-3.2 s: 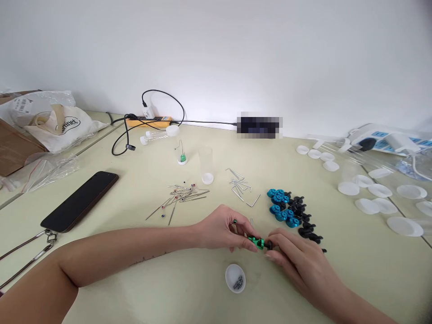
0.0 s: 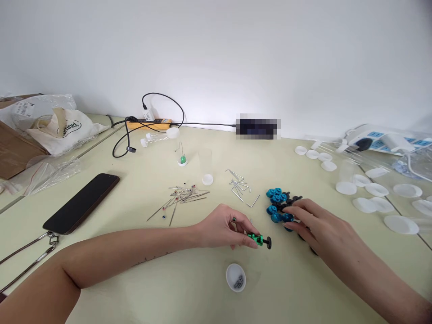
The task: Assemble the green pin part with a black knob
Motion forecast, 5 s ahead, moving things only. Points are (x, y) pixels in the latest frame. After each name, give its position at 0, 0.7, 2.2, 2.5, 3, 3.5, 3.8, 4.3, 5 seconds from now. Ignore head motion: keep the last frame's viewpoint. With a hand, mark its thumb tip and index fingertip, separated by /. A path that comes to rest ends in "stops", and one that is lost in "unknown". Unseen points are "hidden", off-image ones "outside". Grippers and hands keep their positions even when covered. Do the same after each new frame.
green pin part: (257, 238) (256, 239) (255, 240) (256, 241) (257, 240) (256, 239) (251, 229) (252, 233) (253, 233)
black knob: (269, 242) (268, 244) (268, 244) (268, 244) (269, 245) (268, 242) (262, 231) (263, 236) (264, 236)
pile of black knobs: (297, 207) hidden hidden (301, 218) (295, 204) (291, 193) (296, 199) stops
pile of blue knobs: (279, 207) (280, 206) (269, 194) (278, 202) stops
left hand: (260, 250)/(258, 238) (260, 250)/(259, 239) (260, 254)/(258, 239) (261, 253)/(258, 241) (262, 252)/(256, 241) (261, 250)/(256, 238) (256, 238)/(252, 228) (255, 240)/(252, 234) (257, 243)/(254, 233)
right hand: (291, 221)/(283, 213) (286, 223)/(282, 204) (264, 197)/(271, 176) (308, 211)/(306, 188) (296, 217)/(292, 190) (294, 193)/(291, 180) (273, 238)/(266, 218) (265, 241)/(259, 234) (265, 242)/(259, 237)

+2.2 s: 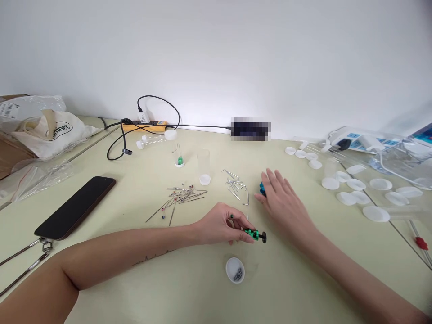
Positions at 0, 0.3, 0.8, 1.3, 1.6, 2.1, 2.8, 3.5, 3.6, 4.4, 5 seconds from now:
green pin part: (252, 234) (253, 234) (254, 234) (253, 233) (248, 224) stops
black knob: (264, 237) (264, 237) (265, 238) (264, 235) (258, 225) (259, 230) (260, 230) (259, 229) (259, 230) (258, 225) (258, 226)
pile of black knobs: hidden (292, 212) (287, 200) (283, 190) (288, 195) stops
pile of blue knobs: (264, 191) (272, 198) stops
left hand: (257, 245)/(255, 233) (258, 244)/(255, 235) (259, 243)/(253, 235) (258, 242)/(253, 232) (253, 231)/(249, 223) (253, 234)/(249, 229) (254, 236)/(251, 228) (254, 233)/(249, 225) stops
right hand: (259, 194)/(265, 175) (299, 206)/(296, 185) (288, 211)/(284, 187) (286, 190)/(283, 178) (269, 231)/(262, 213) (262, 235)/(256, 228) (261, 236)/(256, 231) (263, 235)/(258, 228) stops

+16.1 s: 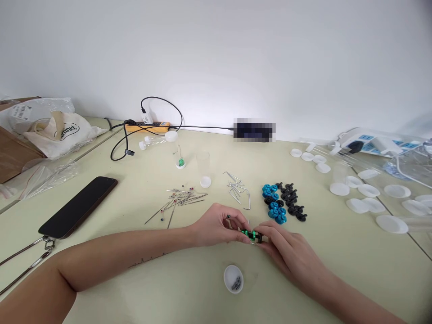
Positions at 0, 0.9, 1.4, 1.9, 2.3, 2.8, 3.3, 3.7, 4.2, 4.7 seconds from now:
left hand: (253, 244)/(250, 232) (253, 248)/(248, 235) (252, 250)/(247, 236) (252, 250)/(247, 237) (253, 251)/(247, 237) (253, 249)/(248, 236) (153, 222)/(145, 194) (113, 219)/(81, 199) (225, 246)/(231, 216) (146, 217)/(138, 193)

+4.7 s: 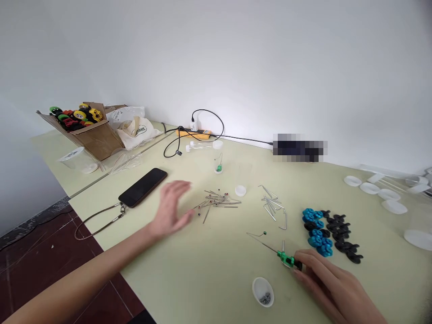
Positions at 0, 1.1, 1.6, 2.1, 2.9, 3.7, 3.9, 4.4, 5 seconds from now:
green pin part: (286, 258) (285, 258) (286, 258) (286, 258) (285, 258) (288, 256) (287, 255) (285, 259) (280, 247)
black knob: (298, 265) (297, 265) (297, 264) (297, 263) (296, 264) (299, 262) (298, 262) (296, 264) (292, 251)
left hand: (192, 208)/(191, 188) (141, 198)/(125, 178) (143, 198)/(129, 180) (142, 198)/(129, 178) (171, 197)/(167, 180) (291, 267)/(287, 242) (290, 267)/(288, 250) (288, 266)/(291, 259) (286, 255)/(288, 247)
right hand: (300, 273)/(295, 261) (298, 276)/(293, 260) (297, 276)/(292, 259) (297, 279)/(291, 259) (297, 272)/(290, 260) (303, 270)/(295, 262) (302, 271)/(294, 262) (300, 273)/(292, 263) (304, 268)/(294, 248)

